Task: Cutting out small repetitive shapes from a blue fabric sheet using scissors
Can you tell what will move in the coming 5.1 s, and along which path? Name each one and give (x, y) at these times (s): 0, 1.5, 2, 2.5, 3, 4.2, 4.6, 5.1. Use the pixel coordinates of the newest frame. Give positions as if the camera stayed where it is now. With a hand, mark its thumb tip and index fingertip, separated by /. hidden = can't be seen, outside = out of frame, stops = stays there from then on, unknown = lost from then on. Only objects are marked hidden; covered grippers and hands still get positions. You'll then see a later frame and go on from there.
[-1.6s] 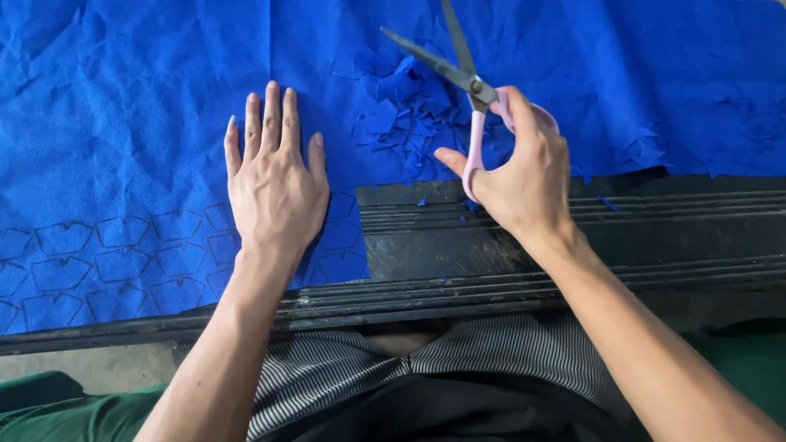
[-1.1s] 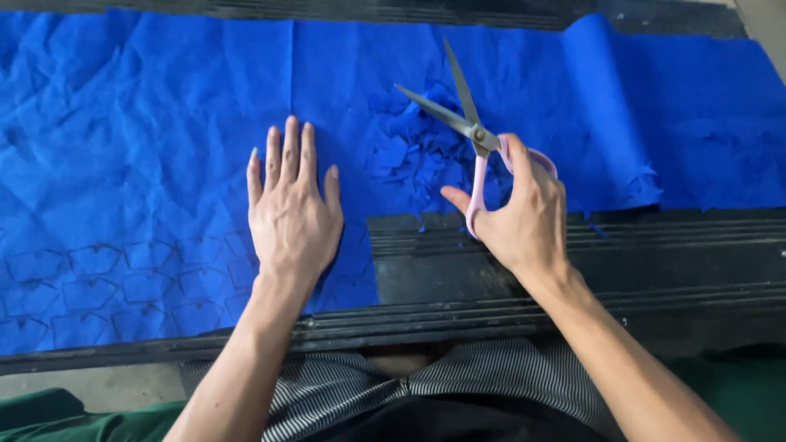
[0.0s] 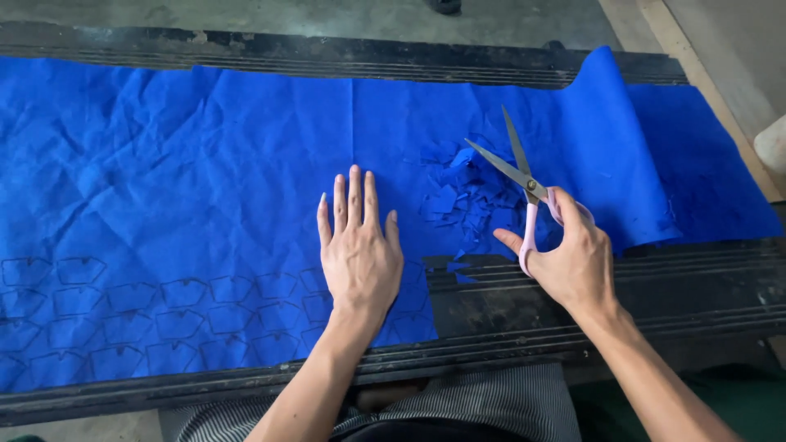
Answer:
pink-handled scissors: (533, 188) (424, 260) (414, 260) stops
large blue fabric sheet: (375, 190) (375, 190) (375, 190) (375, 190) (354, 190) (340, 192) stops
pile of cut blue fabric pieces: (473, 194) (473, 194) (442, 168) (347, 167) (357, 178) (330, 177) (342, 184) (330, 183)
left hand: (394, 215)/(369, 176) (396, 268)/(396, 254) (394, 267)/(398, 251) (392, 269)/(394, 254) (390, 267)/(395, 253) (387, 272)/(386, 263) (387, 274)/(388, 259) (385, 270)/(387, 257)
right hand: (496, 235)/(548, 187) (469, 281)/(453, 242) (413, 182)/(446, 138) (324, 170)/(344, 116) (393, 155)/(403, 132) (328, 168)/(325, 155) (384, 187)/(424, 181) (384, 180)/(369, 172)

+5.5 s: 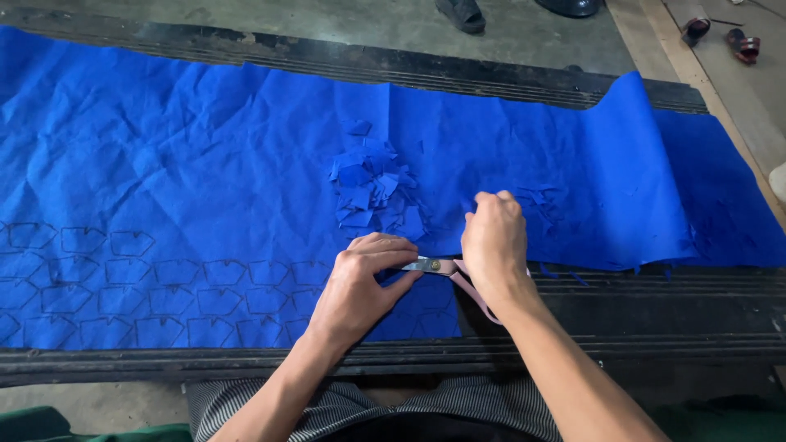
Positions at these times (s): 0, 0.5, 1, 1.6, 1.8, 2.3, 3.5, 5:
pile of cut blue fabric pieces: (373, 188) (366, 185) (370, 184) (370, 184) (370, 184) (361, 182) (344, 180) (344, 180)
right hand: (473, 219)/(478, 205) (404, 167)/(396, 156) (469, 213)/(468, 193) (471, 225)/(470, 210) (401, 186)/(403, 163) (374, 209)/(385, 185) (414, 197)/(421, 172) (429, 207)/(423, 210)

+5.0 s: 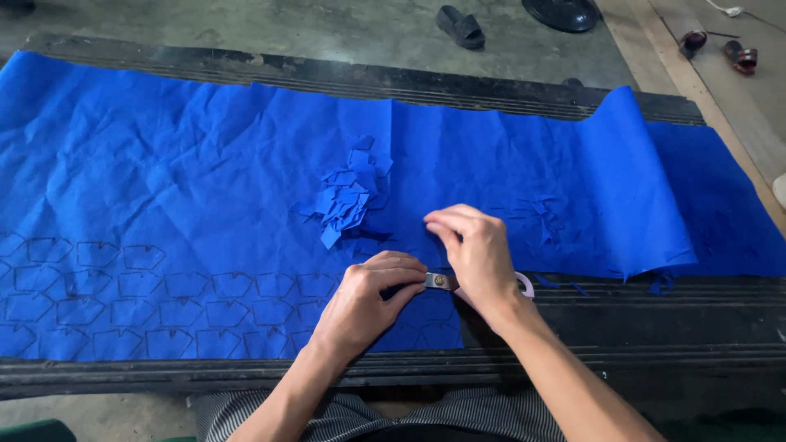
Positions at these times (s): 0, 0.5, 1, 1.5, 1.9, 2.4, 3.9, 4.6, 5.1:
large blue fabric sheet: (376, 207) (376, 207) (376, 207) (376, 207) (376, 207) (376, 207) (336, 217) (331, 215) (343, 213)
pile of cut blue fabric pieces: (346, 196) (346, 196) (346, 196) (346, 196) (346, 196) (346, 196) (312, 199) (295, 195) (290, 191)
bunch of thin blue fabric trimmings: (539, 216) (553, 215) (568, 218) (568, 216) (574, 211) (574, 211) hidden hidden hidden
left hand: (425, 286)/(428, 279) (424, 287)/(430, 279) (424, 287)/(429, 279) (426, 286)/(429, 276) (422, 284)/(429, 279) (420, 281)/(427, 272) (380, 300)/(387, 293) (369, 292)/(386, 281) (364, 297)/(373, 299)
right hand: (428, 220)/(422, 223) (559, 200)/(547, 189) (563, 217)/(558, 196) (577, 203)/(576, 201) (504, 233)/(496, 231) (417, 227)/(428, 183) (340, 211)/(330, 165) (334, 149)/(343, 133) (325, 201)/(350, 177)

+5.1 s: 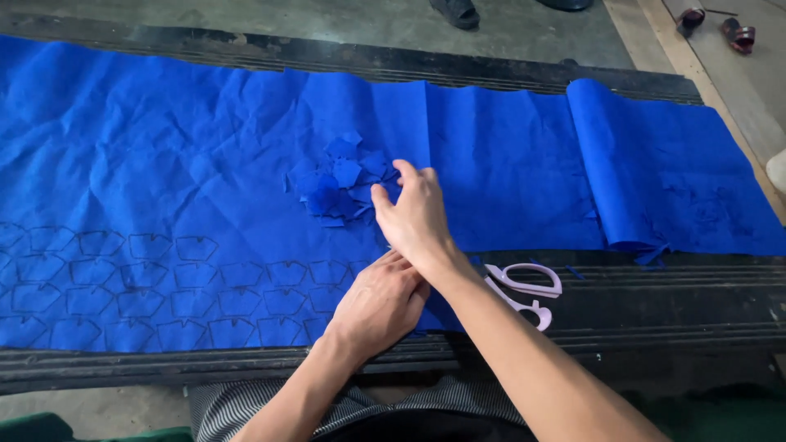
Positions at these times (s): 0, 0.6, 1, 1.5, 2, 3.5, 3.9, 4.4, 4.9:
pink-handled scissors: (494, 277) (494, 277) (494, 277) (494, 277) (494, 277) (473, 278) (469, 278) (494, 270) (472, 276)
left hand: (421, 284)/(427, 285) (427, 267)/(428, 260) (361, 249)/(351, 248) (341, 225)/(357, 218) (348, 248)/(341, 242) (432, 307)/(405, 317) (428, 306)/(405, 319) (425, 302)/(406, 322) (433, 284)/(413, 303)
right hand: (375, 190)/(395, 165) (403, 236)/(403, 214) (423, 183)/(416, 155) (410, 194)/(398, 189) (400, 207)/(389, 203) (517, 329)/(504, 289) (521, 322)/(508, 294) (548, 312)/(527, 287) (512, 325)/(507, 303)

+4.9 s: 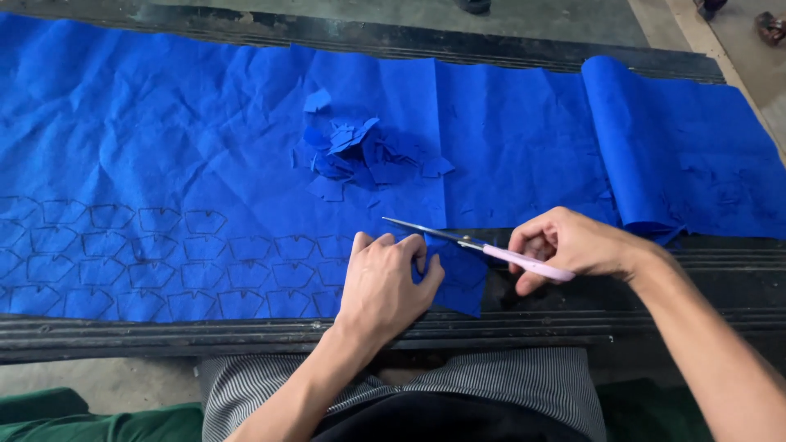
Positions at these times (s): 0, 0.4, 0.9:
pink-handled scissors: (476, 246) (530, 242) (508, 230)
left hand: (436, 255)/(416, 275) (424, 252)/(416, 267) (473, 285)/(434, 270)
right hand: (517, 297)/(512, 276) (579, 273)/(571, 274) (565, 246)/(554, 256)

